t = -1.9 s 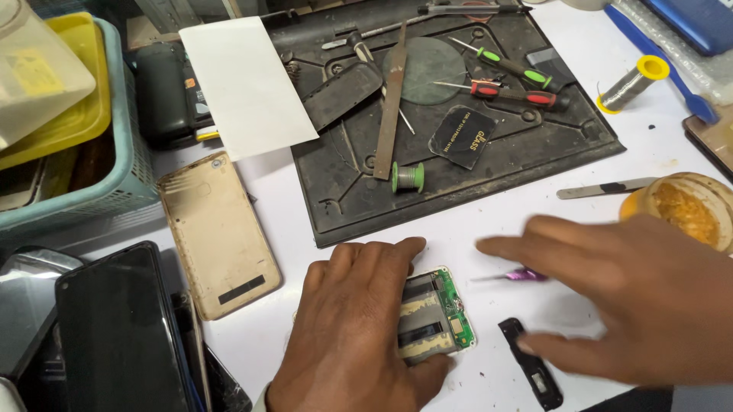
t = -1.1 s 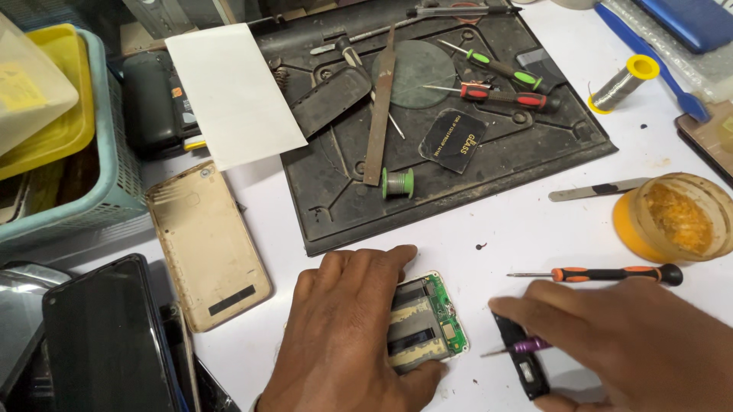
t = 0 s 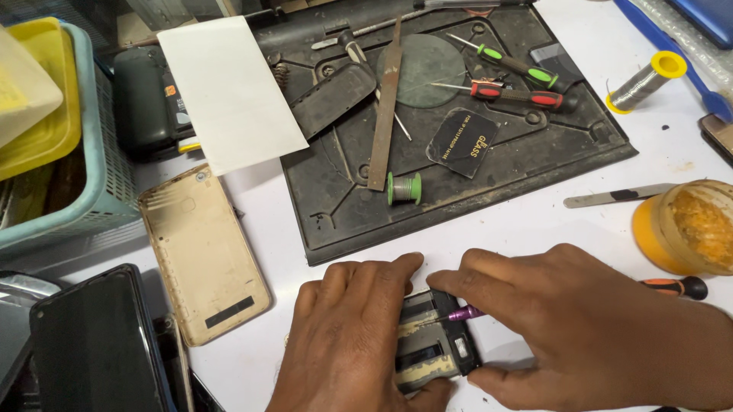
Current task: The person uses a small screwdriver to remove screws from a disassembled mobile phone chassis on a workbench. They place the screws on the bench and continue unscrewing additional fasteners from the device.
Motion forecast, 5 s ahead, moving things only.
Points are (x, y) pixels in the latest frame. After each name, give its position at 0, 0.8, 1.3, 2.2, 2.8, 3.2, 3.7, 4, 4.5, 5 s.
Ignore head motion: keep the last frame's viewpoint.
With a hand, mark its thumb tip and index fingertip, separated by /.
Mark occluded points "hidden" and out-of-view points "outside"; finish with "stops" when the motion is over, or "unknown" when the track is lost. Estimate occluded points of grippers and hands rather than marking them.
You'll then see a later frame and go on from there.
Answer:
purple precision screwdriver: (465, 312) (442, 319) (482, 308) (505, 301) (544, 270) (508, 335) (477, 347) (460, 360) (466, 336) (469, 352)
black plastic phone speaker cover: (455, 332) (422, 340) (471, 328) (495, 320) (503, 347) stops
disassembled phone chassis: (409, 342) (366, 353) (419, 339) (425, 337) (415, 351) (407, 381) (388, 393) (395, 388) (392, 384) (408, 385)
left hand: (435, 389)/(412, 256) (392, 401)/(371, 271) (445, 385)/(420, 251) (454, 385)/(424, 252) (442, 406)/(411, 263) outside/(405, 283) outside/(386, 298) outside/(394, 294) outside/(395, 294) outside/(416, 296)
right hand: (484, 381)/(438, 287) (450, 389)/(415, 292) (493, 380)/(452, 278) (519, 370)/(471, 269) (547, 299)/(528, 264) (542, 351)/(531, 329) (516, 363)/(488, 338) (497, 373)/(475, 344) (501, 342)/(545, 294) (574, 359)/(516, 338)

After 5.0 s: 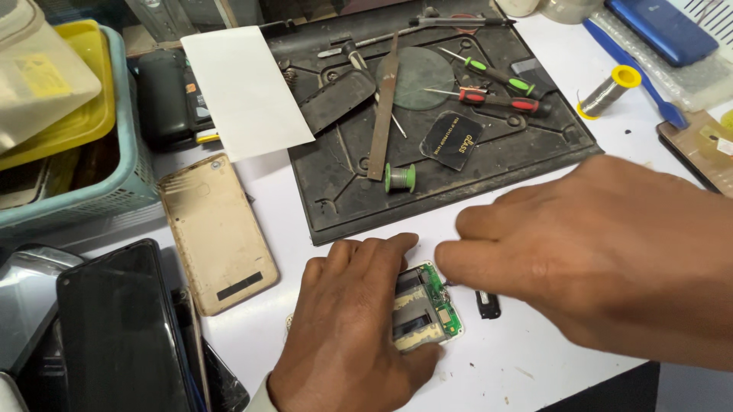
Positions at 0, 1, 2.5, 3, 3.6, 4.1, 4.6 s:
purple precision screwdriver: (451, 283) (452, 280) hidden hidden hidden (484, 254) (531, 268)
left hand: (430, 358)/(411, 240) (426, 364)/(421, 277) (426, 358)/(425, 275) (426, 357)/(424, 273) (427, 354)/(425, 273) (426, 355)/(426, 271) (423, 359)/(405, 274)
right hand: (529, 281)/(486, 270) (484, 284)/(482, 245) (505, 291)/(474, 285) (498, 287)/(467, 274) (484, 295)/(455, 260) (493, 276)/(473, 239) (500, 234)/(509, 238)

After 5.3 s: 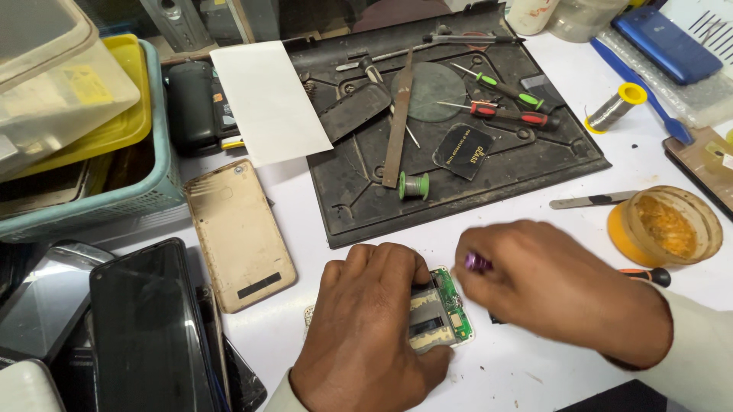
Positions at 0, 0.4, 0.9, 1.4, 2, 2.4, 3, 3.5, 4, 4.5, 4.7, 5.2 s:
purple precision screwdriver: (476, 263) (521, 230) (520, 264) (516, 264) (479, 282) (478, 281) (533, 267) (511, 286) (480, 279) stops
black plastic phone speaker cover: (496, 318) (496, 318) (492, 284) (494, 282) (460, 302) (458, 301) (501, 293) (494, 300) (455, 299) stops
right hand: (459, 278)/(476, 271) (485, 268)/(488, 219) (507, 325)/(487, 241) (503, 321)/(487, 243) (479, 344)/(440, 271) (476, 344)/(441, 267) (505, 341)/(477, 251) (507, 342)/(483, 266) (475, 340)/(444, 263) (477, 341)/(442, 263) (476, 343)/(438, 262) (477, 341)/(435, 261)

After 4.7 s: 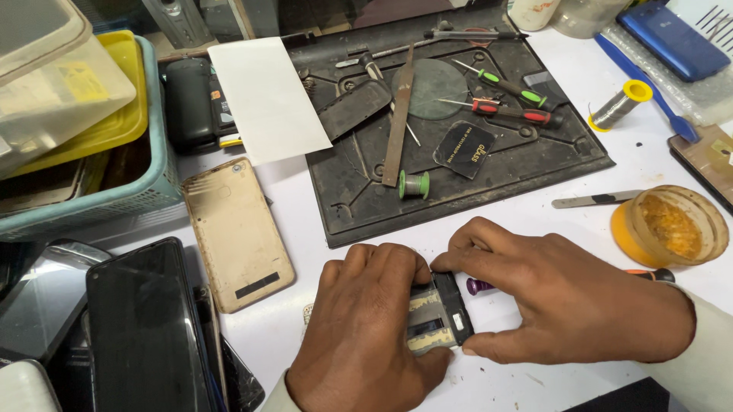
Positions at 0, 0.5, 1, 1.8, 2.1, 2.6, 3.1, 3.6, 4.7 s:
purple precision screwdriver: (479, 285) (474, 283) (491, 289) (584, 289) (505, 346) (492, 299) (492, 281) (499, 322) hidden
black plastic phone speaker cover: (452, 308) (455, 306) (457, 310) (447, 288) (451, 289) (452, 289) (452, 289) (470, 304) hidden
disassembled phone chassis: (418, 316) (421, 312) (421, 322) (412, 287) (419, 292) (421, 298) (426, 300) (441, 316) (312, 336)
left hand: (439, 361)/(423, 280) (444, 355)/(429, 277) (444, 360)/(453, 303) (429, 322)/(442, 278) (436, 328)/(447, 283) (433, 335)/(447, 291) (435, 334)/(440, 264) (461, 343)/(449, 269) (462, 343)/(454, 351)
right hand: (474, 353)/(435, 268) (476, 350)/(432, 266) (483, 340)/(444, 268) (499, 344)/(473, 293) (486, 334)/(465, 293) (468, 319)/(479, 299) (458, 315)/(460, 261) (475, 344)/(465, 282) (502, 366)/(485, 346)

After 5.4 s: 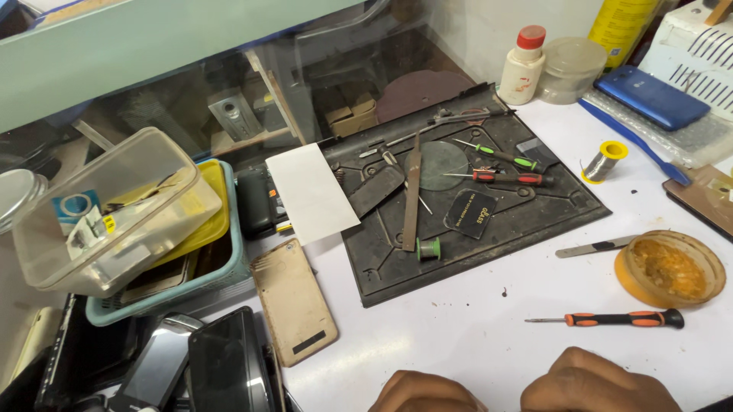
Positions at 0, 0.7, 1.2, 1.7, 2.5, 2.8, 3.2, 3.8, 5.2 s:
purple precision screwdriver: hidden hidden hidden hidden hidden hidden (581, 378) (559, 390) (502, 317)
black plastic phone speaker cover: hidden hidden hidden hidden hidden (495, 382) (514, 336) (501, 363) (490, 387)
disassembled phone chassis: hidden hidden hidden outside outside (476, 399) (484, 376) (460, 385) (454, 395)
left hand: (487, 407)/(478, 408) (485, 410)/(477, 405) (466, 411)/(461, 399) (428, 399)/(428, 391) (441, 402)/(443, 393) (466, 370)/(473, 347) (535, 406)/(476, 304) (489, 394)/(494, 365) (476, 402)/(476, 374)
right hand: outside outside/(527, 411) outside/(495, 408) outside/(489, 391) outside/(501, 403) (513, 406)/(510, 374) (530, 363)/(526, 347) (514, 400)/(520, 386) (500, 324)/(483, 305)

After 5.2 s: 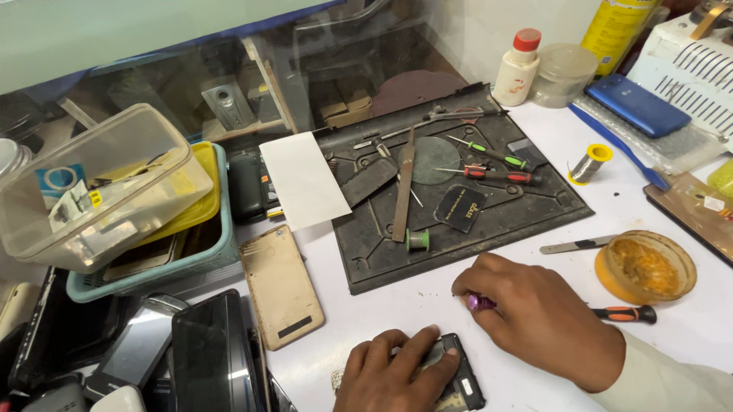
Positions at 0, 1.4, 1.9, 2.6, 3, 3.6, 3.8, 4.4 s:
purple precision screwdriver: (479, 302) hidden (506, 305) (524, 344) (505, 343) (566, 305) (567, 321) (567, 323)
black plastic phone speaker cover: (464, 371) hidden (462, 334) (468, 351) (470, 362) stops
disassembled phone chassis: (429, 378) hidden hidden (439, 358) (437, 367) stops

